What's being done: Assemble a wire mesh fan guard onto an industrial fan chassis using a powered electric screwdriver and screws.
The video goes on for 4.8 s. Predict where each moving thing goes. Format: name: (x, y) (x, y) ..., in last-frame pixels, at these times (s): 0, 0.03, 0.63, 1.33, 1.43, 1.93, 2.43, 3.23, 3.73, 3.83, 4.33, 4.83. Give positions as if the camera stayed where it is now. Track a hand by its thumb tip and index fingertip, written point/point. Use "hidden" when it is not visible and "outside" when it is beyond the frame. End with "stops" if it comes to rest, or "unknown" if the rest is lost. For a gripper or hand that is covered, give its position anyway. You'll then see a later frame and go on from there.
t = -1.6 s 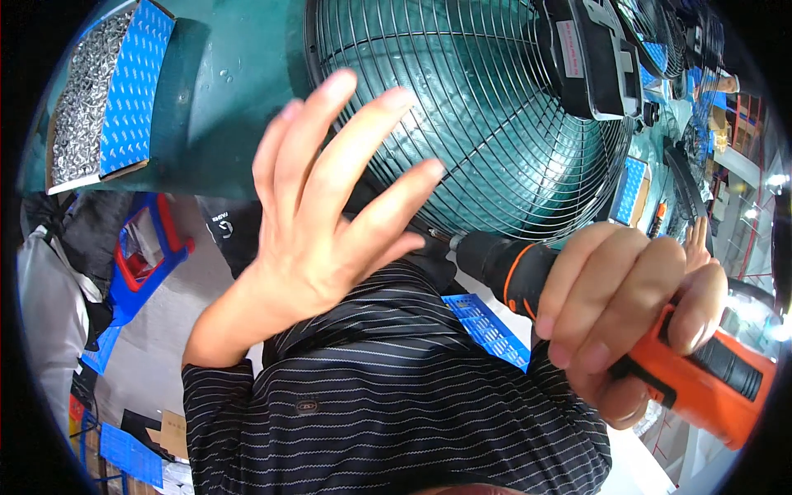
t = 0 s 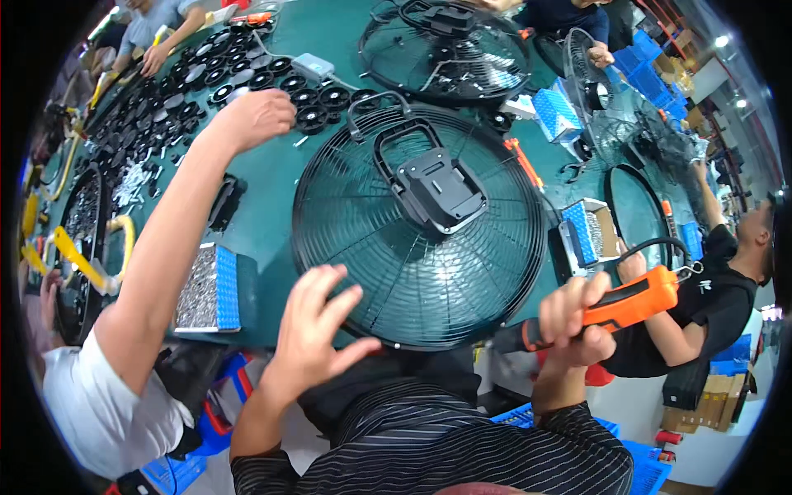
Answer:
orange and black electric screwdriver: (592, 316) (592, 312) (561, 314) (563, 269) (566, 256) (584, 203) (598, 263) (602, 269) (599, 266) (598, 265) (590, 333) (569, 340)
black wire fan guard assembly with handle: (418, 225) (418, 225) (419, 228) (420, 222) (414, 220) (397, 222) stops
left hand: (366, 337)/(352, 288) (361, 332)/(343, 283) (306, 235)/(289, 210) (327, 223)/(305, 205) (332, 228)/(307, 211) (328, 263)/(292, 242) (195, 272)/(193, 261) (203, 274)/(200, 266) (190, 273)/(185, 268) (184, 276)/(179, 273) (420, 369)/(415, 361) (423, 371)/(418, 362)
right hand: (588, 339)/(587, 298) (598, 331)/(596, 291) (539, 322)/(540, 298) (538, 283)/(538, 276) (542, 270)/(540, 264) (558, 205)/(556, 221) (584, 249)/(589, 237) (581, 253)/(596, 245) (584, 251)/(592, 236) (584, 247)/(591, 232) (640, 333)/(634, 290) (609, 338)/(601, 291)

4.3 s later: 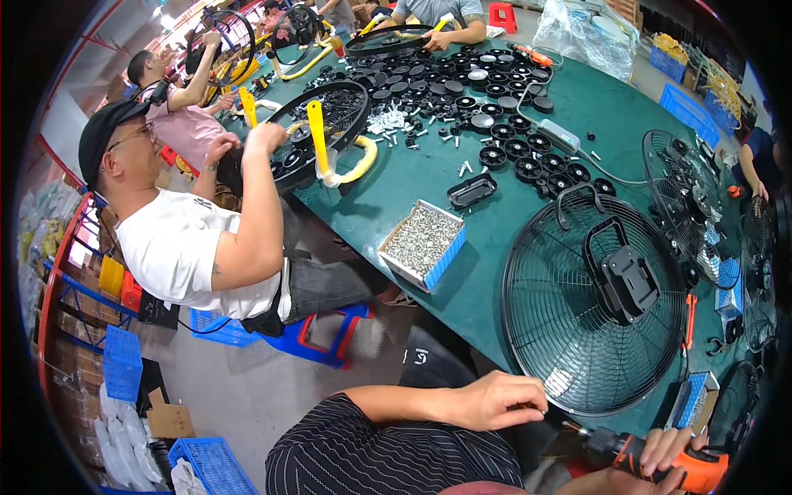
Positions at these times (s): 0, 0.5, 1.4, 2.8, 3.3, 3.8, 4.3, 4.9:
orange and black electric screwdriver: (658, 459) (648, 451) (636, 443) (563, 344) (552, 331) (542, 321) (547, 327) (658, 448)
small silver screw: hidden hidden (526, 440) (511, 325) (503, 315) (502, 320) (506, 326) (569, 415)
left hand: (537, 417)/(539, 408) (536, 420)/(539, 411) (516, 435)/(523, 433) (505, 366)/(481, 352) (505, 367)/(486, 351) (503, 369)/(487, 351) (503, 369)/(486, 347) (543, 253)/(526, 220)
right hand: (683, 478)/(702, 442) (669, 465)/(687, 426) (650, 452)/(667, 414) (554, 369)/(584, 317) (539, 346)/(573, 301) (526, 343)/(548, 299) (522, 364)/(538, 320) (658, 434)/(666, 423)

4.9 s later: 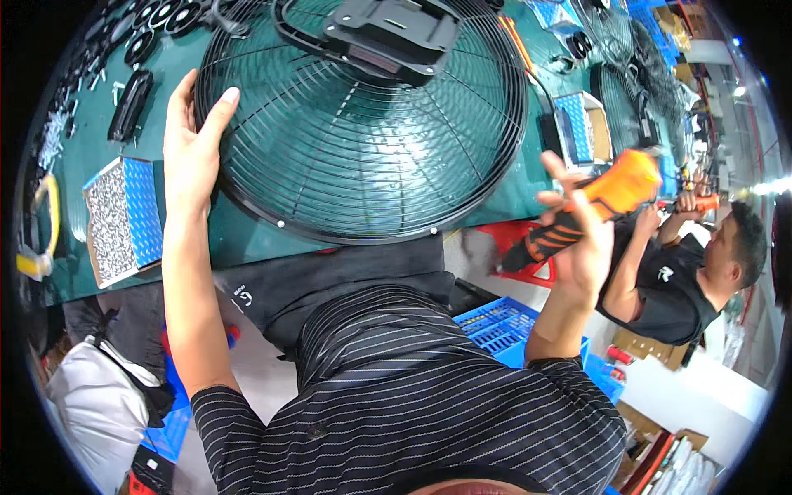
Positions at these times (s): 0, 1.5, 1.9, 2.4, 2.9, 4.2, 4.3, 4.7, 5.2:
orange and black electric screwdriver: (585, 210) (596, 181) (607, 187) (664, 258) (445, 282) (366, 263) (354, 251) (282, 227) (203, 210)
black wire fan guard assembly with handle: (365, 99) (349, 96) stops
small silver screw: hidden hidden hidden hidden (340, 274) (360, 279) (358, 274) (267, 229) (255, 228)
left hand: (234, 89)/(198, 74) (110, 224)/(106, 220) (101, 228)/(99, 222) (85, 230)/(85, 227) (297, 293)/(292, 277) (307, 291)/(307, 275) (306, 289)/(304, 271) (288, 242)/(250, 257) (294, 251)/(256, 260)
right hand: (574, 195)/(574, 176) (572, 171)/(590, 144) (592, 176)/(606, 147) (700, 276)/(709, 202) (624, 347)/(603, 137) (452, 386)/(445, 162) (427, 357)/(408, 146) (282, 357)/(229, 171) (164, 277)/(149, 139)

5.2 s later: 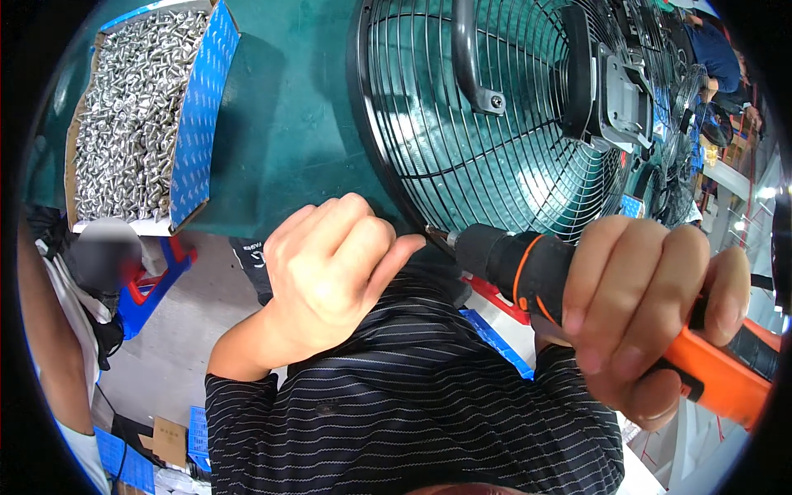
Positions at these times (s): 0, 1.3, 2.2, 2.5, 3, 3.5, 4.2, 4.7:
orange and black electric screwdriver: (619, 316) (637, 364) (630, 301) (631, 297) (633, 289) (652, 360) (627, 376) (619, 378)
left hand: (405, 245)/(372, 248) (381, 218)/(413, 161) (500, 289)/(552, 273) (134, 108)/(127, 60) (89, 123)/(87, 116) (141, 186)/(131, 126) (456, 345)/(472, 332) (456, 326)/(466, 315)
right hand: (642, 409)/(718, 314) (593, 440)/(655, 455) (633, 285)/(650, 280) (634, 275)/(649, 270) (620, 261)/(641, 263) (646, 346)/(669, 334) (651, 409)/(684, 362) (640, 417)/(675, 365)

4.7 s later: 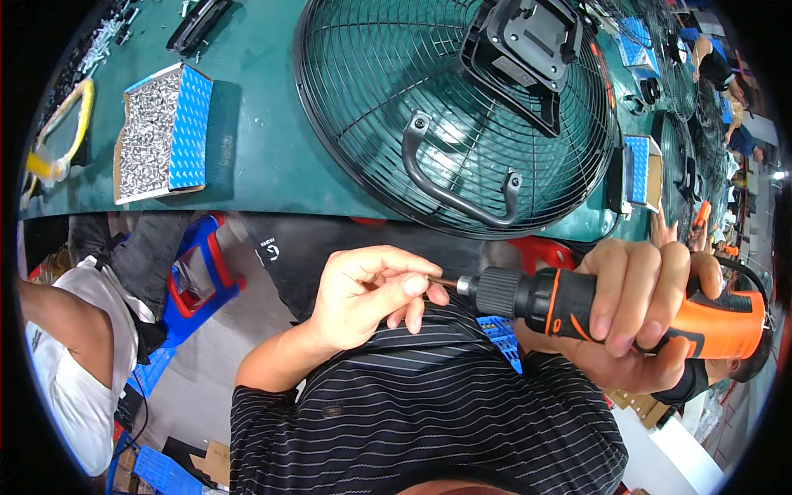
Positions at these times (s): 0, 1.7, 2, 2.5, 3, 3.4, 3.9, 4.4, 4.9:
orange and black electric screwdriver: (625, 311) (512, 242) (552, 303) (652, 245) (600, 238) (628, 120) (651, 226) (667, 254) (669, 278)
black wire fan guard assembly with handle: (460, 97) (460, 97) (460, 97) (460, 97) (469, 75) (437, 40) stops
small silver screw: (428, 278) (383, 190) hidden hidden hidden hidden hidden hidden hidden
left hand: (417, 278)/(433, 270) (418, 241)/(381, 233) (373, 230)/(366, 186) (396, 223)/(430, 167) (319, 37)/(301, 17) (403, 254)/(352, 173) (159, 135)/(155, 124) (156, 143)/(149, 139) (313, 225)/(325, 204)
right hand: (675, 372)/(710, 269) (480, 339)/(540, 259) (494, 344)/(522, 315) (658, 234)/(658, 199) (590, 234)/(588, 210) (630, 96)/(612, 86) (651, 219)/(655, 185) (678, 262)/(686, 202) (679, 302)/(685, 225)

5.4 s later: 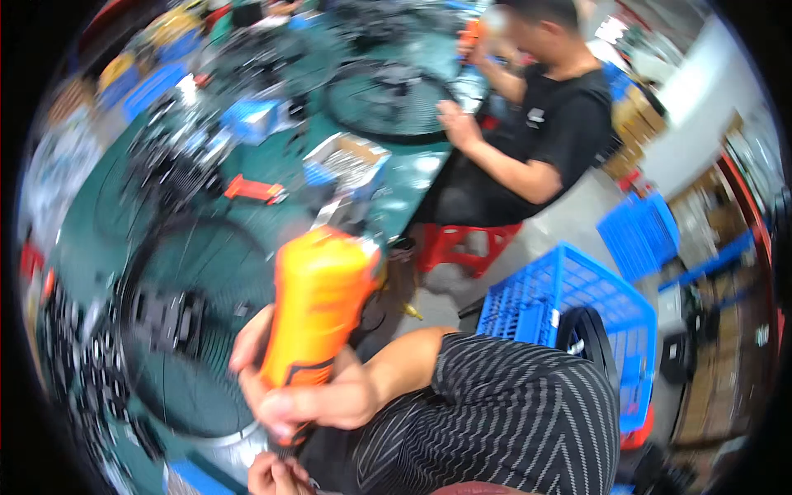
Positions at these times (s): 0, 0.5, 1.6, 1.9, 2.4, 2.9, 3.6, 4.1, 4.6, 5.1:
orange and black electric screwdriver: (309, 334) (272, 386) (184, 439) (183, 437) (182, 425) (184, 444) (382, 227) (364, 250) (367, 243) (364, 241)
black wire fan guard assembly with handle: (198, 328) (198, 328) (198, 328) (198, 328) (198, 328) (198, 328) (198, 328) (163, 312) (112, 294) (44, 334)
small silver screw: hidden (354, 409) (234, 434) (235, 433) (240, 428) (240, 432) (241, 431) hidden hidden hidden
left hand: (266, 458)/(266, 457) (314, 442)/(301, 434) (274, 424)/(259, 448) (273, 423)/(257, 446) (273, 424)/(258, 444) (276, 427)/(257, 446) (298, 364)/(268, 335) (126, 282)/(130, 259) (68, 248)/(43, 236) unknown
right hand: (271, 407)/(239, 355) (266, 376)/(219, 329) (172, 464)/(141, 425) (171, 458)/(142, 425) (172, 442)/(140, 413) (201, 478)/(164, 454) (389, 202)/(355, 177) (354, 242)/(336, 234) stops

